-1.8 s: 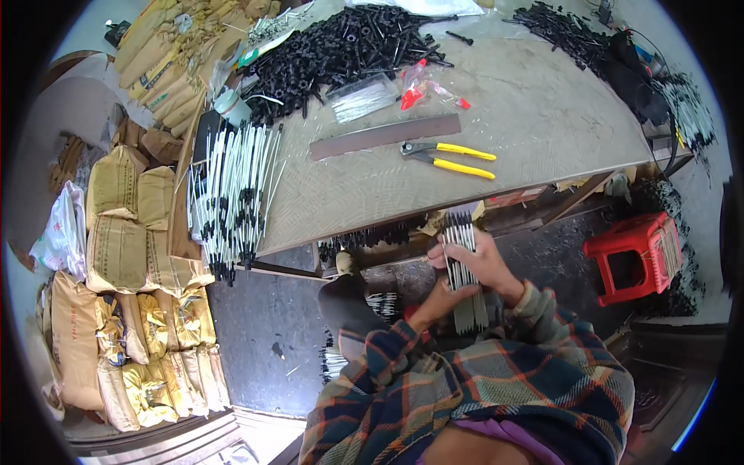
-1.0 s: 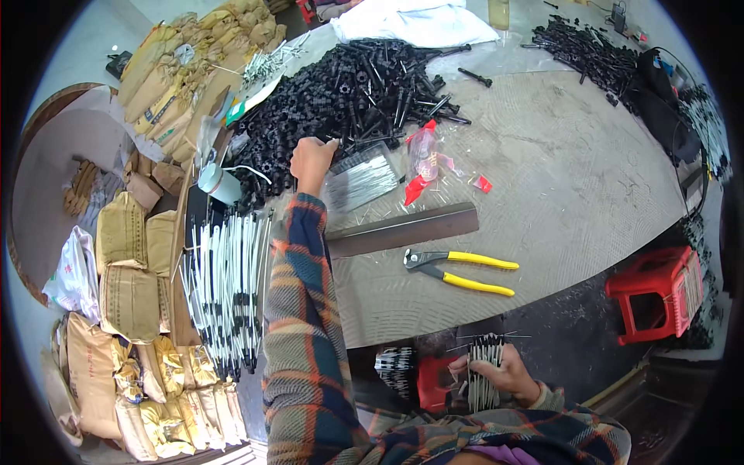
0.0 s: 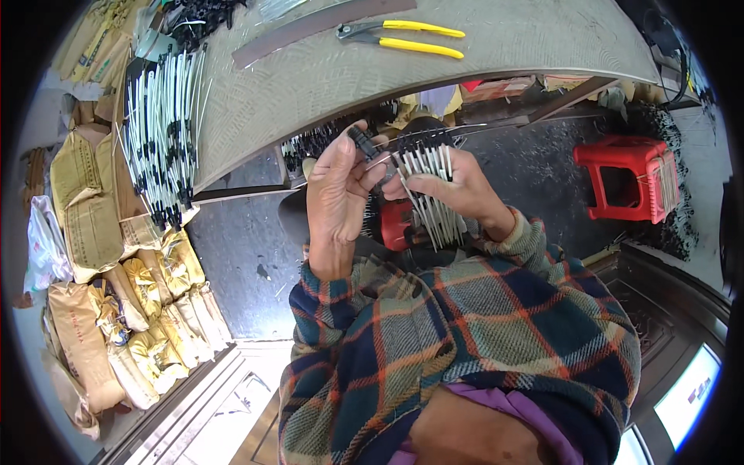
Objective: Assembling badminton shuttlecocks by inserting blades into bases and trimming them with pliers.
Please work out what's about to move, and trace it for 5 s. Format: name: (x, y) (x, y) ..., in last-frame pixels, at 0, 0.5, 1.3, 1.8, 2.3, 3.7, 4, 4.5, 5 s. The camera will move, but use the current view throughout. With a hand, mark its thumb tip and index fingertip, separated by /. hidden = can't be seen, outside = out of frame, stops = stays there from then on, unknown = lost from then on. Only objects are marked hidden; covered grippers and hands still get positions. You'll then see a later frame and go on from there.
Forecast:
bundle of white ribs with black tips: (432, 192) (426, 194) (428, 191) (426, 198) (425, 194) (432, 193) (423, 203) (429, 215) (433, 221)
black plastic hub: (364, 143) (367, 144) (376, 138) (375, 145) (376, 144) (376, 162) (371, 165) (382, 177) (379, 192)
left hand: (341, 140)/(359, 125) (343, 136)/(364, 120) (379, 167)/(363, 131) (391, 169)/(371, 134) (380, 160)/(372, 133) (372, 173)/(375, 146) (364, 180)/(364, 150) (374, 192)/(381, 164) (372, 208)/(381, 173)
right hand: (410, 180)/(399, 170) (403, 183)/(390, 168) (402, 185)/(397, 170) (401, 190)/(397, 174) (445, 132)/(435, 130) (408, 189)/(396, 170) (406, 193)/(400, 172) (414, 196)/(406, 156) (413, 209)/(409, 191)

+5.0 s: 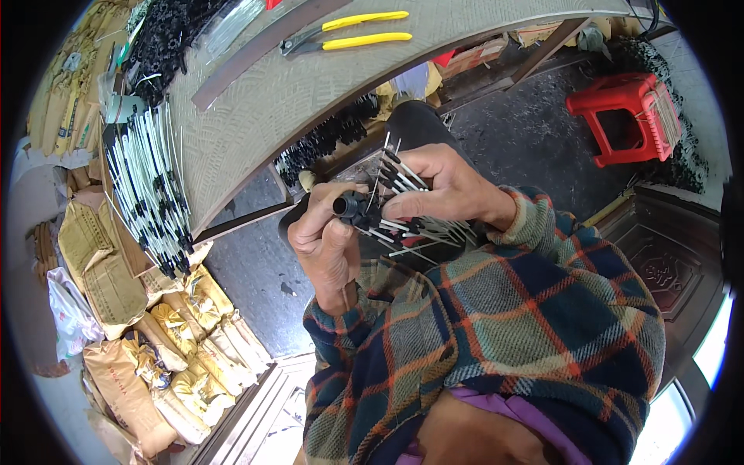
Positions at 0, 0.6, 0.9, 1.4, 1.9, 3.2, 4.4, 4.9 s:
bundle of white ribs with black tips: (413, 223) (412, 232) (410, 239) (419, 170) (384, 168) (367, 185) (357, 192) (361, 190)
black plastic hub: (350, 208) (364, 221) (365, 232) (371, 165) (336, 165) (318, 175) (310, 183) (317, 193)
left hand: (344, 228)/(350, 187) (351, 235)/(367, 197) (349, 255)/(371, 205) (383, 195)/(356, 144) (341, 178)/(325, 147) (339, 179)/(317, 153) (323, 188)/(308, 159) (330, 198)/(322, 161)
right hand: (389, 216)/(383, 197) (394, 229)/(393, 211) (392, 239)/(391, 218) (388, 193)/(413, 171) (367, 189)/(378, 165) (371, 201)/(351, 136) (368, 191)/(353, 175) (375, 202)/(367, 178)

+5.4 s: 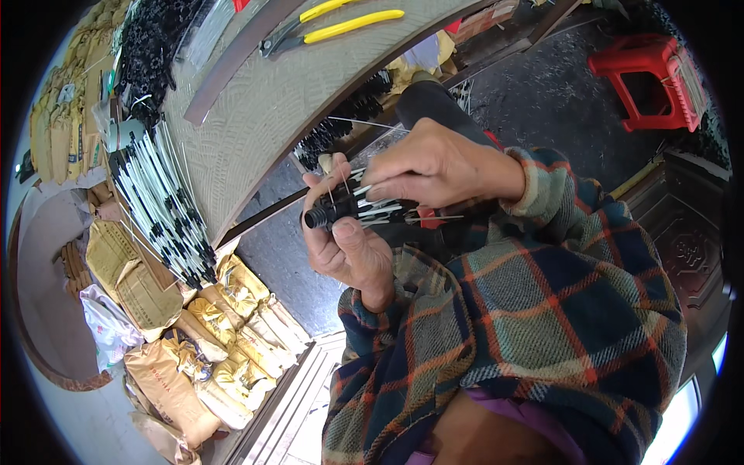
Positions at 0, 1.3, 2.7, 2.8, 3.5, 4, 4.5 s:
bundle of white ribs with black tips: (378, 207) (394, 220) (383, 235) (386, 235) (375, 220) (403, 210) (447, 206)
black plastic hub: (324, 212) (325, 248) (328, 253) (332, 252) (334, 242) (352, 235) (394, 220)
left hand: (336, 226)/(326, 175) (346, 264)/(336, 218) (363, 267)/(346, 223) (363, 271)/(352, 226) (370, 254)/(352, 211) (389, 228)/(371, 206) (444, 200)/(403, 191)
right hand: (382, 201)/(377, 188) (370, 210)/(367, 200) (378, 222)/(377, 205) (383, 220)/(384, 203) (385, 213)/(393, 201) (410, 211)/(406, 187) (446, 211)/(446, 205)

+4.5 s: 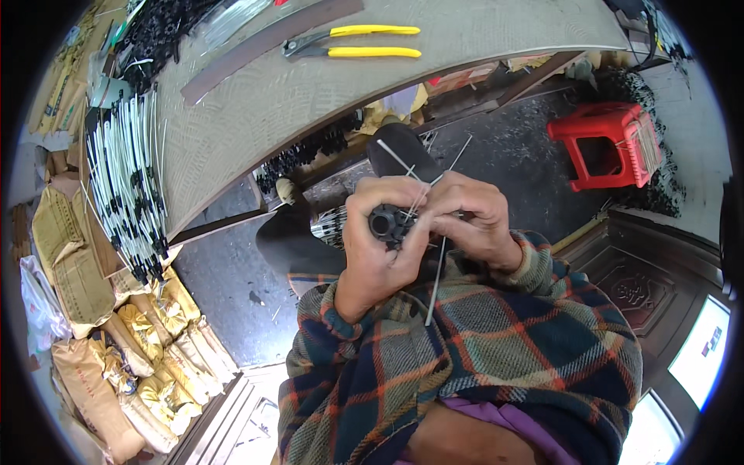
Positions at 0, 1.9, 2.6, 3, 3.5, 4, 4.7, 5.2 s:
bundle of white ribs with black tips: (432, 219) (270, 271) (290, 312) (284, 301) (308, 321) (299, 330) (303, 331) (292, 324)
black plastic hub: (386, 223) (208, 293) (240, 295) (268, 303) (296, 325) (284, 322) (290, 320) (279, 315)
yellow-handled pliers: (337, 42) (337, 42) (340, 37) (372, 86) (247, 251) (306, 290) (313, 293) (324, 265)
left hand: (431, 213)/(403, 196) (221, 262)/(200, 267) (258, 285)/(237, 281) (286, 289)/(258, 291) (314, 304)/(283, 309) (306, 304)/(273, 307) (307, 306)/(273, 306) (297, 301)/(267, 300)
right hand: (428, 225)/(429, 219) (394, 223)/(367, 208) (368, 38)/(381, 24) (379, 135)/(374, 133) (300, 312)/(292, 299) (341, 292)/(304, 283) (347, 256)/(301, 244) (323, 233)/(308, 232)

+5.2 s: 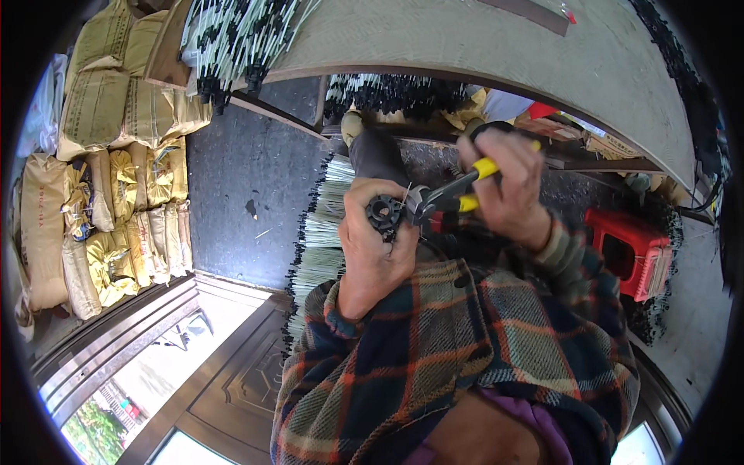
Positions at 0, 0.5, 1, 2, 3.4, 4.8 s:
bundle of white ribs with black tips: (393, 230) (391, 225) (407, 234) (422, 253) (426, 233) (415, 239)
black plastic hub: (384, 213) (382, 209) (390, 226) (410, 243) (412, 219) (393, 236)
yellow-handled pliers: (463, 191) (465, 172) (486, 200) (493, 248) (479, 245) (443, 172)
left hand: (408, 210)/(392, 188) (407, 206)/(386, 184) (422, 231)/(411, 181) (448, 289)/(452, 210) (439, 294)/(449, 193) (441, 234)/(422, 190)
right hand: (469, 164)/(468, 154) (472, 132)/(480, 138) (520, 239)/(517, 183) (536, 269)/(511, 244) (519, 252)/(520, 287) (421, 228)/(418, 216)

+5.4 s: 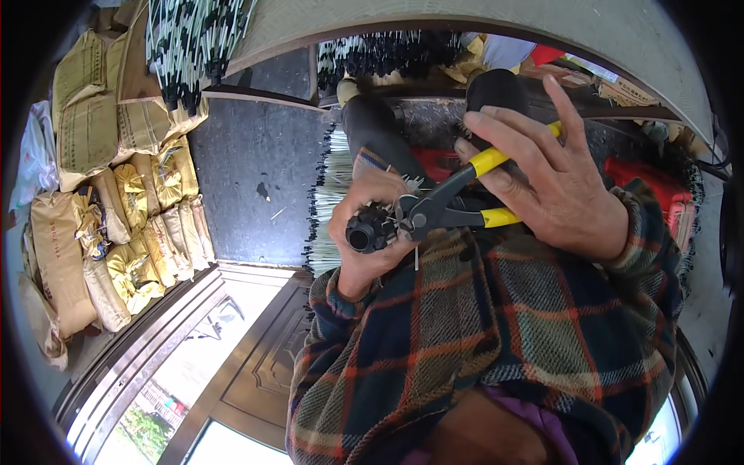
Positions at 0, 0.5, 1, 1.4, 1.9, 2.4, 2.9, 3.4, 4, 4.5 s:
bundle of white ribs with black tips: (395, 219) (381, 217) (395, 217) (364, 202) (388, 210) (382, 207) (390, 213) (373, 203) (376, 203) (394, 216)
black plastic hub: (366, 231) (352, 228) (361, 230) (331, 208) (362, 222) (352, 217) (358, 222) (345, 210) (350, 211) (380, 227)
yellow-handled pliers: (471, 193) (455, 195) (428, 112) (432, 175) (440, 142) (443, 179) (405, 131) (447, 149) (449, 161) (476, 191)
left hand: (418, 216)/(400, 196) (415, 209)/(391, 190) (418, 217)/(397, 199) (393, 195)/(367, 180) (416, 203)/(393, 183) (413, 200)/(386, 180) (415, 205)/(392, 195) (401, 195)/(379, 182) (401, 199)/(386, 186) (421, 220)/(402, 197)
right hand: (505, 175)/(488, 159) (489, 192)/(479, 171) (420, 195)/(406, 170) (400, 236)/(401, 224) (403, 211)/(407, 188) (410, 209)/(417, 194) (418, 193)/(414, 171) (444, 117)/(417, 104) (446, 122)/(416, 112) (515, 209)/(515, 173)

